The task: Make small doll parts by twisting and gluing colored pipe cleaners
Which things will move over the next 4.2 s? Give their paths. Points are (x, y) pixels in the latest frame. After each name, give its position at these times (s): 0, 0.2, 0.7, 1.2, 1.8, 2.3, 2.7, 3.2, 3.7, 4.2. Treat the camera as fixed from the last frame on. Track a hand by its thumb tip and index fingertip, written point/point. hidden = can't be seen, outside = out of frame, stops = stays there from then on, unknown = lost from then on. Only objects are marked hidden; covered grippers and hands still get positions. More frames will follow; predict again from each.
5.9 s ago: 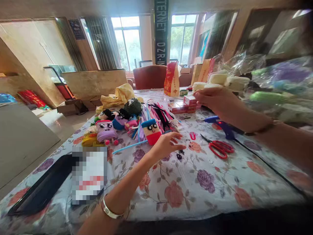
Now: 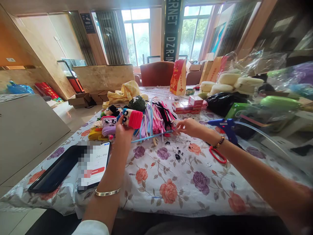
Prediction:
blue, beige and red pipe cleaner doll: (133, 119) (131, 119) (134, 118) (135, 118) (129, 123) (140, 123) (142, 124) (142, 122) (141, 120) (140, 117)
small folded beige pipe cleaner piece: (155, 141) (155, 141) (155, 141) (154, 139) (153, 127) (156, 123) (161, 122) (156, 121) (148, 119) (140, 117)
left hand: (124, 115)/(127, 112) (124, 117)/(126, 113) (131, 116)/(130, 111) (129, 114)/(129, 112) (121, 119)/(123, 117) (144, 122)/(138, 118) (143, 124)/(135, 113) (155, 120)/(152, 116) (152, 121)/(148, 118) (142, 118)/(139, 117)
right hand: (178, 130)/(177, 132) (176, 124)/(174, 126) (154, 139)/(158, 139) (154, 144)/(160, 143) (151, 131)/(157, 134) (157, 132)/(158, 129) (161, 128)/(162, 126) (156, 127)/(158, 126) (154, 122)/(154, 127) (158, 118)/(159, 119)

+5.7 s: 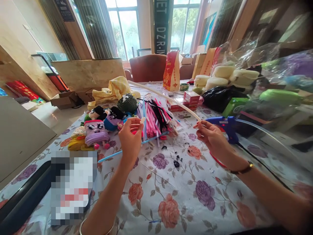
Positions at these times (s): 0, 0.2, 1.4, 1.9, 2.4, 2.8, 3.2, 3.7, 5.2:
small folded beige pipe cleaner piece: (142, 121) (143, 119) (145, 121) hidden hidden hidden hidden hidden (152, 133)
small folded beige pipe cleaner piece: hidden hidden hidden hidden hidden hidden hidden (167, 130) (163, 163)
left hand: (142, 124)/(141, 122) (142, 124)/(142, 122) (142, 126)/(144, 123) (140, 129)/(146, 126) (148, 137)/(160, 127) (150, 136)/(154, 133) (147, 137)/(151, 134) (146, 137)/(153, 133) (151, 127)/(151, 126)
right hand: (196, 123)/(198, 125) (197, 123)/(199, 126) (169, 120)/(168, 120) (176, 128)/(173, 123) (167, 129)/(159, 129) (167, 128)/(162, 131) (162, 129)/(161, 130) (170, 131)/(172, 132) (164, 167)/(169, 166)

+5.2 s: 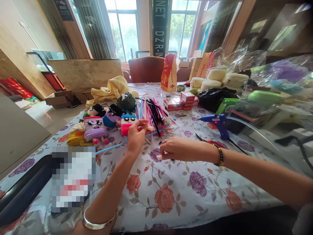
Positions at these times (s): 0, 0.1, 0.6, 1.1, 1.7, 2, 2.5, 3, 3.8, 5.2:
small folded beige pipe cleaner piece: (159, 157) (155, 158) (142, 189) stops
left hand: (149, 122)/(149, 121) (146, 122)/(147, 121) (145, 122)/(146, 121) (148, 125)/(156, 123) (158, 122)/(162, 120) (154, 120)/(155, 116) (148, 118)/(145, 114) (148, 121)/(147, 117) (150, 120)/(150, 123) unknown
right hand: (161, 159)/(165, 159) (157, 159)/(160, 160) (168, 126)/(166, 128) (156, 116)/(164, 120) (164, 105)/(157, 105) (169, 109)/(163, 108) (174, 121)/(175, 122) (163, 113)/(163, 115) (147, 106)/(148, 107) (155, 125)/(148, 119)

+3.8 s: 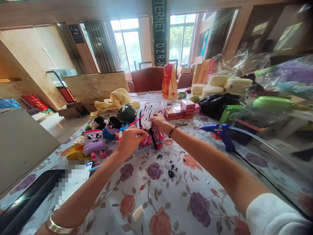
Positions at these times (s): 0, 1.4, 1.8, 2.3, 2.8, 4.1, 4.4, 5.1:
bundle of colored pipe cleaners: (146, 123) (151, 120) (151, 121) (153, 116) (154, 122) (150, 123) (153, 125) (151, 122)
right hand: (146, 117)/(147, 118) (154, 136)/(148, 130) (154, 134)/(148, 127) (151, 135)/(150, 133) (161, 128)/(160, 130) (154, 116)/(154, 118) (166, 113)/(165, 115) unknown

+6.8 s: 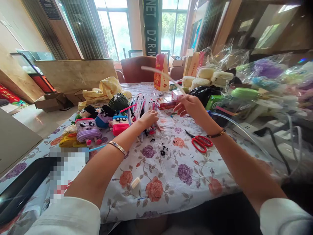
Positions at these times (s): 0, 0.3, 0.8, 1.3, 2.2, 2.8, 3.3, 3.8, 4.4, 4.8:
long beige pipe cleaner: (165, 75) (190, 80) (188, 82) (180, 86) (155, 118) (160, 109) (159, 106) (157, 110) (157, 113) (155, 115)
left hand: (154, 121)/(155, 123) (156, 122)/(156, 122) (156, 127)/(156, 127) (167, 122)/(166, 125) (130, 112)/(136, 119) (135, 115)/(135, 118) (158, 128)/(158, 130) (163, 137)/(162, 140) (164, 141)/(162, 144) (166, 144)/(165, 147)
right hand: (176, 96)/(178, 104) (189, 94)/(189, 104) (190, 96)/(190, 107) (187, 99)/(188, 111) (178, 114)/(175, 119) (177, 113)/(176, 116) (167, 122)/(167, 124) (162, 129)/(162, 133) (161, 130)/(164, 132) (161, 132)/(162, 134)

